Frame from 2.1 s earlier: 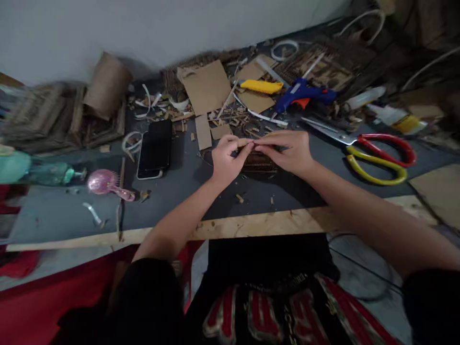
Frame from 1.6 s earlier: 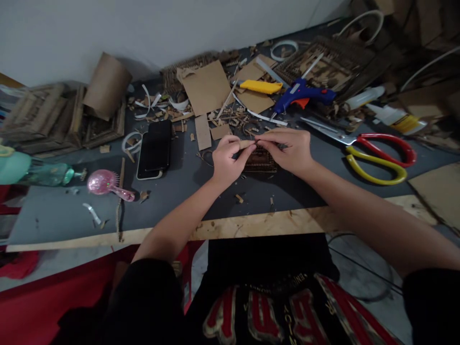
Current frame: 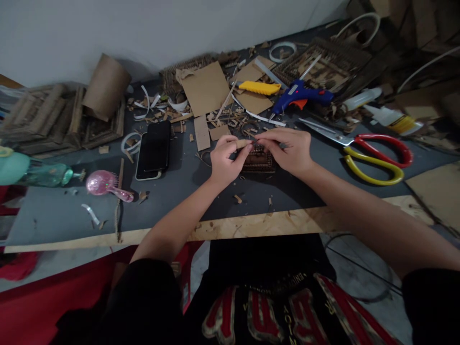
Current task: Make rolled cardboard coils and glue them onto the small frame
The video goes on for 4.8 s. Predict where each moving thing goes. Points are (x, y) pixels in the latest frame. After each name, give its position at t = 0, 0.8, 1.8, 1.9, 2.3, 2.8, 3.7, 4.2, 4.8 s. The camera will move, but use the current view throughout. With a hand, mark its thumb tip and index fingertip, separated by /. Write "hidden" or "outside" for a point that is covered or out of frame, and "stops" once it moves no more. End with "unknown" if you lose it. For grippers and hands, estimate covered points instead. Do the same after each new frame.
right hand: (260, 139)/(252, 141) (259, 142)/(253, 144) (257, 145)/(249, 142) (258, 143)/(250, 141) (257, 144)/(250, 143) (256, 145)/(253, 144) (253, 147)/(252, 145) (259, 141)/(252, 142) (257, 143)/(253, 146)

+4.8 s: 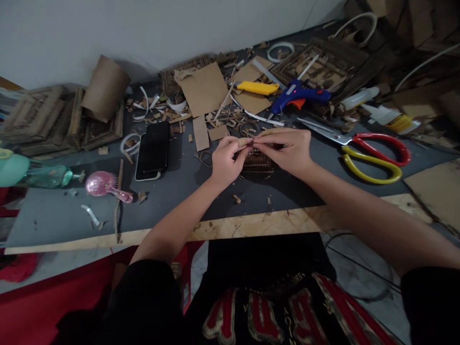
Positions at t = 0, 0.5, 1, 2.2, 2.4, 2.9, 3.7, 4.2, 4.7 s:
left hand: (251, 146)/(251, 143) (250, 147)/(250, 147) (250, 147)/(249, 149) (248, 146)/(245, 155) (248, 146)/(245, 153) (249, 146)/(247, 151) (257, 151)/(256, 150) stops

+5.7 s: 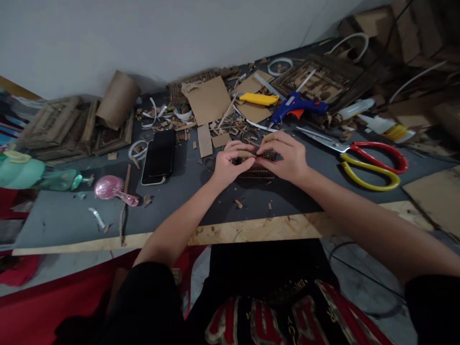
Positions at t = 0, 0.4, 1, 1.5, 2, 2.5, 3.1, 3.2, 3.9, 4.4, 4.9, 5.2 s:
thin brown cardboard strip: (253, 154) (252, 155) (251, 152) (252, 153) (252, 156) (253, 158) (249, 160) (249, 160) (250, 160) (250, 163) stops
left hand: (255, 159)/(254, 158) (255, 161)/(255, 159) (249, 155)/(246, 154) (252, 156)/(246, 155) (255, 160)/(249, 155) (255, 161)/(248, 158) (250, 167)/(244, 163) (250, 166)/(244, 162) (252, 163)/(245, 153) (250, 167)/(245, 151) stops
right hand: (254, 156)/(257, 154) (252, 165)/(258, 156) (252, 159)/(255, 149) (253, 155)/(256, 144) (250, 159)/(256, 161) (250, 164)/(258, 166) (249, 166)/(259, 168) (249, 166)/(259, 168) (250, 161)/(254, 164) (248, 166)/(254, 167) stops

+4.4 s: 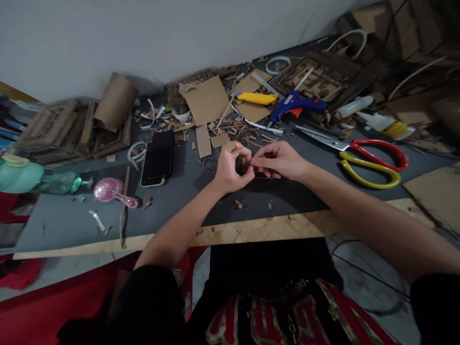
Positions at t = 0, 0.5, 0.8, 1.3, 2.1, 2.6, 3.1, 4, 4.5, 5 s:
left hand: (249, 167)/(244, 151) (247, 169)/(244, 151) (247, 169)/(245, 154) (249, 166)/(247, 159) (254, 159)/(253, 155) (254, 159)/(251, 159) stops

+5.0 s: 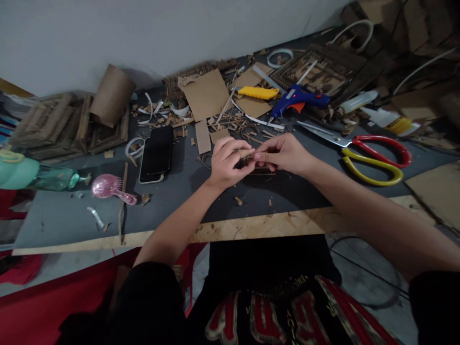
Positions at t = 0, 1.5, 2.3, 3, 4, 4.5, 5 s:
thin brown cardboard strip: (252, 155) (254, 153) (252, 152) (248, 150) (244, 143) stops
blue hot glue gun: (294, 98) (294, 98) (294, 98) (297, 94) (294, 105) (287, 112) (286, 112)
left hand: (253, 157)/(250, 155) (252, 154)/(250, 157) (254, 152)/(252, 154) (250, 149)/(249, 151) (247, 144)/(246, 144) stops
right hand: (250, 160)/(253, 160) (250, 156)/(254, 156) (256, 136)/(260, 143) (299, 109)/(308, 90) (287, 123)/(294, 112) (285, 126)/(287, 115) (285, 126)/(284, 112)

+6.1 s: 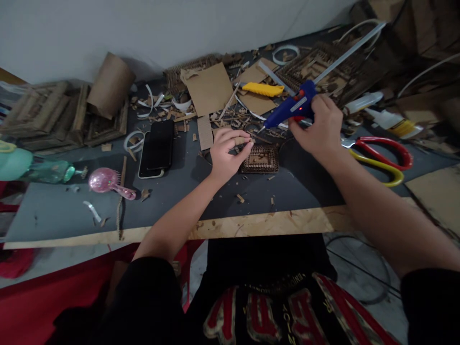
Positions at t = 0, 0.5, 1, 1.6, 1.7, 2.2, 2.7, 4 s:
thin brown cardboard strip: (249, 141) (250, 142) (258, 145) (262, 149) stops
left hand: (252, 141)/(250, 142) (254, 143)/(252, 143) (256, 146)/(255, 146) (259, 151)/(258, 149) stops
right hand: (291, 122)/(297, 105) (298, 110)/(311, 93) (259, 143)/(259, 147) (260, 153)/(258, 152) (259, 154)/(259, 153) (258, 153)/(259, 153) (262, 150)/(260, 154) (255, 152)/(260, 155)

